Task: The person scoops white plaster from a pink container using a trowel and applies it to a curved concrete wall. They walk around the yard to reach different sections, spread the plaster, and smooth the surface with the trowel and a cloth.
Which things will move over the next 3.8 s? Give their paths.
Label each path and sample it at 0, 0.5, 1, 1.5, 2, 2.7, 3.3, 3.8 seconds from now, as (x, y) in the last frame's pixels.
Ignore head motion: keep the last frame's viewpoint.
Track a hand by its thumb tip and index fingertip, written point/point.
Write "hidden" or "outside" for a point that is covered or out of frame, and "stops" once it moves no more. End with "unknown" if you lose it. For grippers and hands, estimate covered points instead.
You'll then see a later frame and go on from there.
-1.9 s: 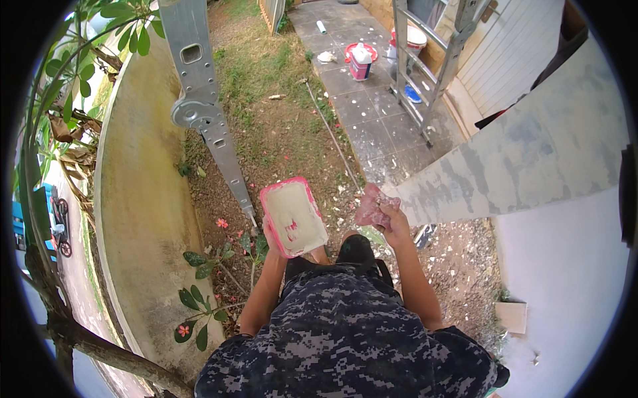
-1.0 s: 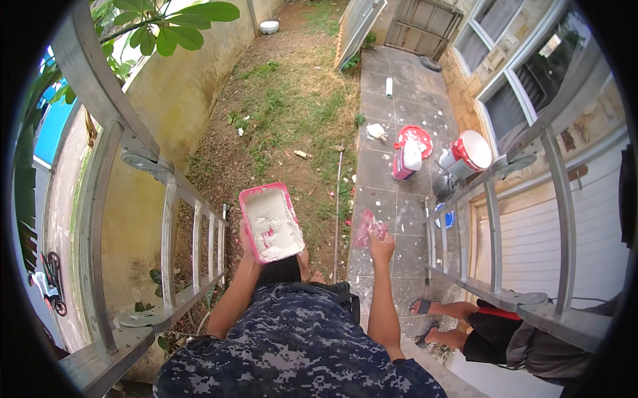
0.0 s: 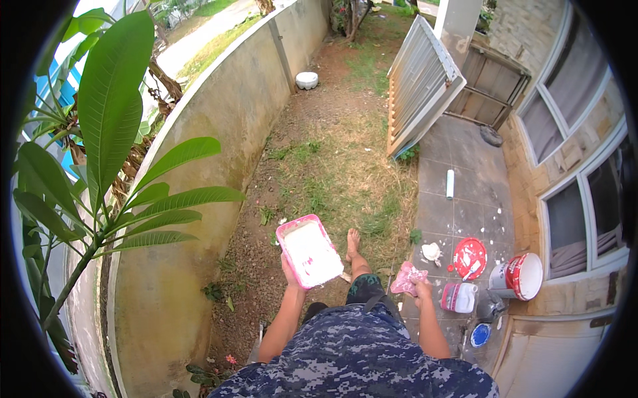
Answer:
pink plaster container: (324, 230) (324, 147) (324, 98) (324, 74) (324, 41) (340, 15) (359, 11) (372, 15)
pink plastic scraper trowel: (408, 279) (368, 142) (395, 130) (378, 74) (363, 37) (345, 12) (362, 8) (378, 7)
right hand: (411, 278)/(412, 274) (371, 142)/(370, 140) (397, 127)/(398, 127) (402, 138)/(404, 141) (365, 36)/(365, 37) (346, 11)/(347, 12) (363, 7)/(362, 8) (378, 7)/(379, 9)

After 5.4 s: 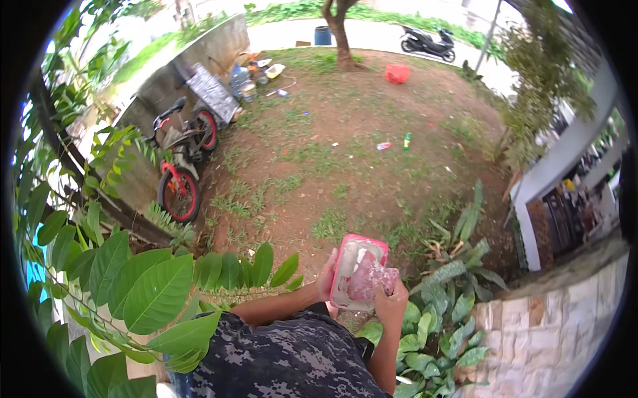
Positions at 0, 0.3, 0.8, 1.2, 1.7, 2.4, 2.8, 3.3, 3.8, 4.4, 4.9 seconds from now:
pink plaster container: (358, 273) (341, 203) (301, 147) (274, 148) (262, 169) (271, 164) (273, 180) (299, 295) (323, 354) outside outside
pink plastic scraper trowel: (371, 279) (359, 196) (308, 129) (277, 130) (260, 151) (266, 142) (266, 160) (291, 289) (313, 362) outside outside
left hand: (336, 250)/(366, 252) (317, 189)/(341, 187) (278, 148)/(292, 137) (253, 156)/(260, 142) (246, 189)/(246, 173) (256, 180)/(252, 168) (266, 205)/(254, 186) (315, 327)/(280, 311) (354, 373)/(316, 374) outside outside
right hand: (371, 290)/(376, 281) (366, 196)/(368, 195) (314, 128)/(312, 127) (282, 126)/(278, 126) (262, 144)/(256, 146) (268, 137)/(262, 141) (267, 154)/(259, 160) (284, 285)/(278, 291) (306, 363)/(304, 366) outside outside

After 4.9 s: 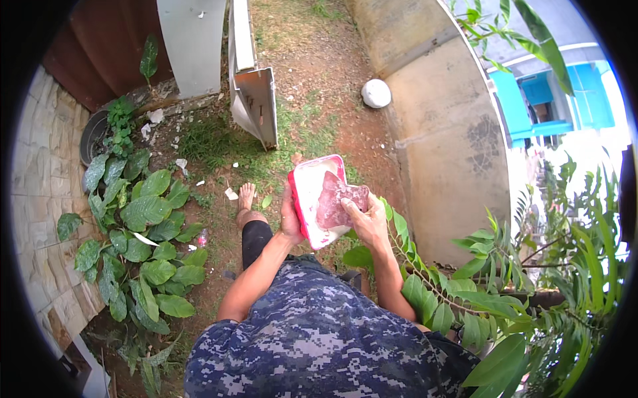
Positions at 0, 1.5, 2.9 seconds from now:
pink plaster container: (322, 201) (405, 116) (408, 66)
pink plastic scraper trowel: (339, 201) (411, 116) (463, 102)
left hand: (284, 181)/(324, 175) (387, 80)/(403, 97) (411, 54)/(413, 70)
right hand: (344, 202)/(343, 195) (412, 116)/(410, 109) (469, 107)/(467, 107)

